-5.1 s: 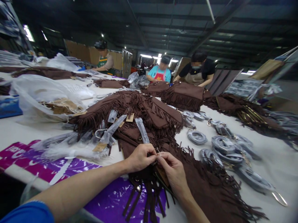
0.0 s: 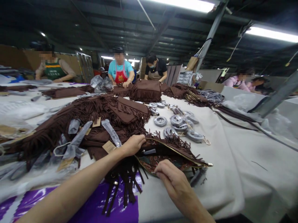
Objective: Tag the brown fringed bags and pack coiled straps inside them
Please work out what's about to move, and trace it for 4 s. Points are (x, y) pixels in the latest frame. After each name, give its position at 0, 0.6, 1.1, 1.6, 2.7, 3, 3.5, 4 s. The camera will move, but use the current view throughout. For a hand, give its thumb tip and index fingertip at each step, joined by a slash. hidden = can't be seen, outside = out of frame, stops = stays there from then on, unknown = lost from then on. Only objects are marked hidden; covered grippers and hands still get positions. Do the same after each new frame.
brown fringed bag: (168, 158) (162, 148) (159, 148) (162, 148) (162, 148) (168, 154) (168, 151) (166, 152)
coiled grey wrapped strap: (170, 133) (170, 133) (170, 133) (170, 133) (170, 133) (170, 133) (167, 130) (143, 130)
left hand: (145, 140)/(143, 145) (139, 137)/(140, 141) (139, 137)/(139, 141) (139, 137)/(138, 141) (139, 137)/(139, 142) (145, 130)/(144, 138) (160, 132)/(163, 130) (146, 129)/(148, 127)
right hand: (160, 171)/(157, 178) (153, 154)/(149, 158) (148, 152)/(147, 156) (142, 148)/(144, 148) (144, 147)/(142, 150) (146, 150)/(145, 154) (146, 158)/(143, 156) (146, 156)/(144, 156)

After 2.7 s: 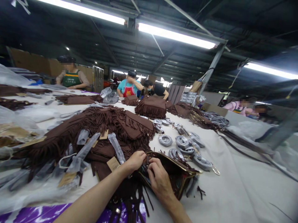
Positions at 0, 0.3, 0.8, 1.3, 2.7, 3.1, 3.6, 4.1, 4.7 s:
brown fringed bag: (170, 173) (177, 182) (175, 177) (173, 178) (183, 180) (183, 181) (179, 184) stops
coiled grey wrapped strap: (176, 155) (176, 155) (174, 151) (148, 148) (134, 158) (136, 159) (134, 160) (136, 160) (139, 161)
left hand: (145, 156)/(145, 162) (152, 149)/(150, 158) (165, 152)/(169, 151) (152, 148)/(153, 146) (152, 162)/(150, 167) (152, 162)/(154, 167) (150, 159)/(151, 164) (155, 167)/(158, 170) (156, 175)/(159, 172)
right hand: (151, 170)/(148, 173) (154, 174)/(153, 178) (150, 183)/(149, 180) (151, 180)/(150, 180) (154, 165)/(152, 168) (155, 165)/(153, 169) (157, 185)/(158, 186) (160, 171)/(160, 161) (162, 174)/(166, 164)

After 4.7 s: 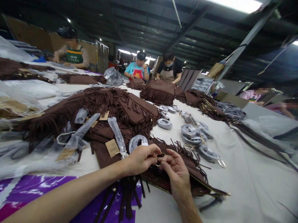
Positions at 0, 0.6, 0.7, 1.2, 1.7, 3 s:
brown fringed bag: (182, 173) (179, 172) (179, 172) (181, 173) (181, 171) (167, 167)
coiled grey wrapped strap: (138, 145) (138, 145) (138, 145) (138, 144) (148, 151) hidden
left hand: (155, 161)/(160, 158) (156, 162)/(163, 161) (156, 162)/(162, 161) (154, 154)/(158, 155) (145, 145)/(148, 142) (141, 176)/(144, 179)
right hand: (163, 160)/(168, 151) (161, 162)/(164, 156) (160, 162)/(164, 157) (161, 161)/(163, 158) (174, 180)/(174, 165) (203, 199)/(194, 193)

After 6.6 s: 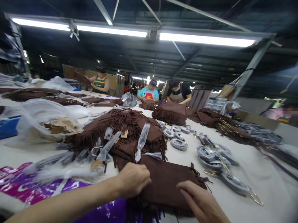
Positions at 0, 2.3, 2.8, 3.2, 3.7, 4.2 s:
brown fringed bag: (165, 183) hidden hidden hidden (190, 189) (190, 189)
brown paper hang tag: hidden (59, 128) (73, 131) (112, 136) (159, 184) (177, 195)
left hand: (149, 183)/(145, 182) (57, 128)/(65, 128) (77, 133)/(77, 135) (112, 135)/(114, 138) (154, 188)/(151, 193) (154, 200)/(164, 190)

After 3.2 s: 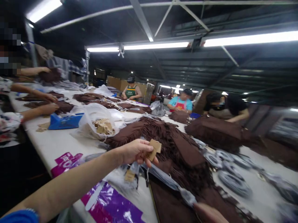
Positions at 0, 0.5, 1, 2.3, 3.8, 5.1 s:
brown paper hang tag: (153, 149) outside outside outside outside outside
left hand: (155, 149)/(154, 152) outside outside outside (196, 203)/(196, 200) (177, 204)/(178, 206)

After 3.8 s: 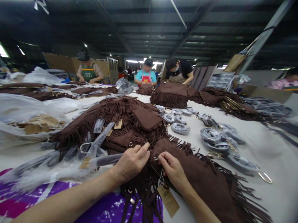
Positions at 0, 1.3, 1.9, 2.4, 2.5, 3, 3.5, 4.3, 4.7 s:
brown fringed bag: (198, 180) (191, 178) (190, 180) (190, 180) (190, 180) (190, 180) (185, 174) (180, 175) (187, 177)
brown paper hang tag: (168, 200) (161, 204) (159, 203) (159, 201) (159, 201) (159, 200) (158, 201) stops
left hand: (146, 158)/(147, 155) (135, 165)/(135, 167) (134, 164)/(135, 166) (134, 165)/(135, 167) (134, 165)/(135, 167) (133, 164)/(135, 166) (135, 167)/(138, 166) (137, 169)/(139, 173) (134, 156)/(134, 160)
right hand: (158, 156)/(160, 163) (147, 159)/(149, 166) (147, 159)/(149, 164) (147, 164)/(144, 168) (148, 163)/(146, 168) (147, 159)/(146, 164) (143, 163)/(139, 163) (144, 172)/(145, 181) (143, 158)/(142, 160)

